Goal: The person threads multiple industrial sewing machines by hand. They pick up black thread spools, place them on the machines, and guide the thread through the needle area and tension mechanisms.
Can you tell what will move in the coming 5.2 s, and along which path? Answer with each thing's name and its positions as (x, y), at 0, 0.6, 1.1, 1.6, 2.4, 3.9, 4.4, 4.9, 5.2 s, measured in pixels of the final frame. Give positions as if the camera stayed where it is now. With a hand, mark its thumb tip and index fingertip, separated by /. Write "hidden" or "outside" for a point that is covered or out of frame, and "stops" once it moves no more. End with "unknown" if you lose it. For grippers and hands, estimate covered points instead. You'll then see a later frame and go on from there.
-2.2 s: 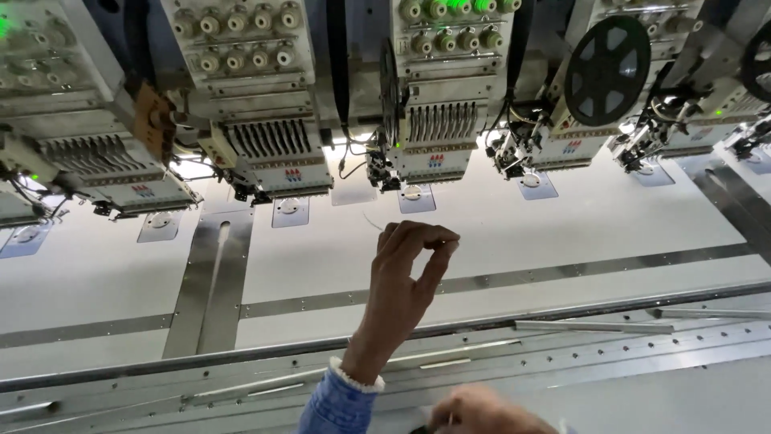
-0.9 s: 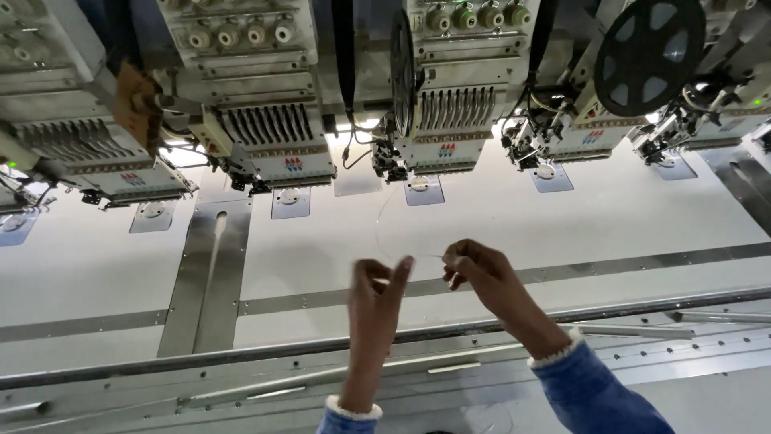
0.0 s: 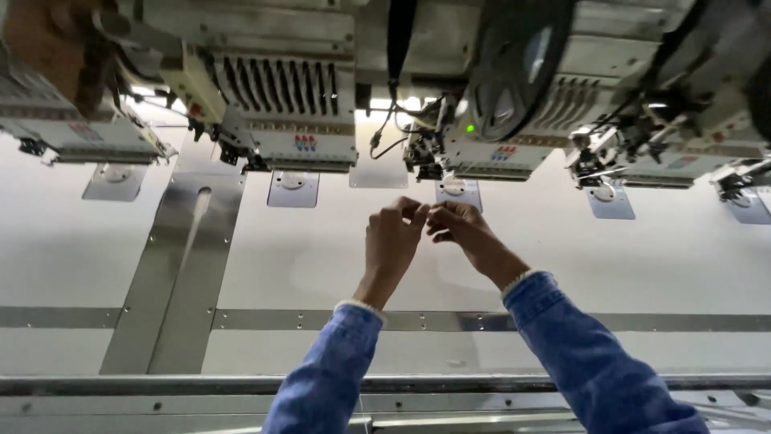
thin pale thread strand: (417, 199) (406, 178) (405, 168) (406, 166) (407, 163) (410, 165) stops
left hand: (426, 205)/(419, 209) (399, 183)/(401, 183) (405, 175)/(406, 176) (407, 175)/(407, 177) (408, 173)/(409, 175) (410, 176)/(411, 176) stops
right hand: (429, 213)/(427, 216) (427, 189)/(422, 195) (424, 191)/(419, 194) (415, 189)/(412, 190) (416, 188)/(413, 188) (413, 176)/(414, 182) stops

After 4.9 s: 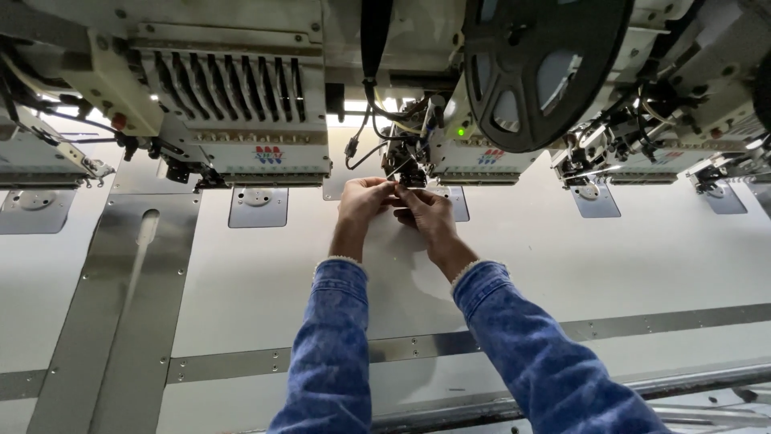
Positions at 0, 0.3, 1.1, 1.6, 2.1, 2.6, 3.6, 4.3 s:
left hand: (394, 187)/(396, 185) (394, 184)/(392, 179) (397, 185)/(396, 182) (401, 181)/(395, 179) (401, 185)/(399, 182) (402, 184)/(398, 183) (383, 197)/(383, 190) (393, 159)/(383, 153)
right hand: (395, 185)/(395, 191) (398, 183)/(395, 192) (407, 187)/(405, 191) (410, 205)/(411, 180) (405, 211)/(407, 178) (410, 210)/(416, 181) (414, 217)/(427, 185) (408, 219)/(418, 184)

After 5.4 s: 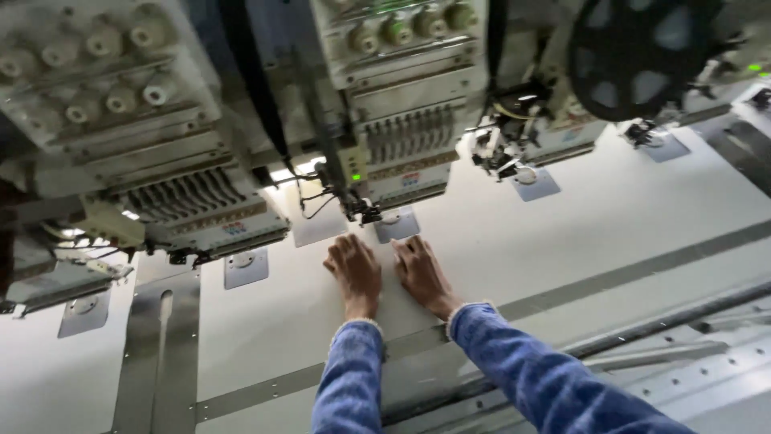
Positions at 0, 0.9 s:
left hand: (363, 247)/(359, 247) (506, 144)/(493, 148)
right hand: (397, 257)/(390, 242) (499, 216)/(516, 169)

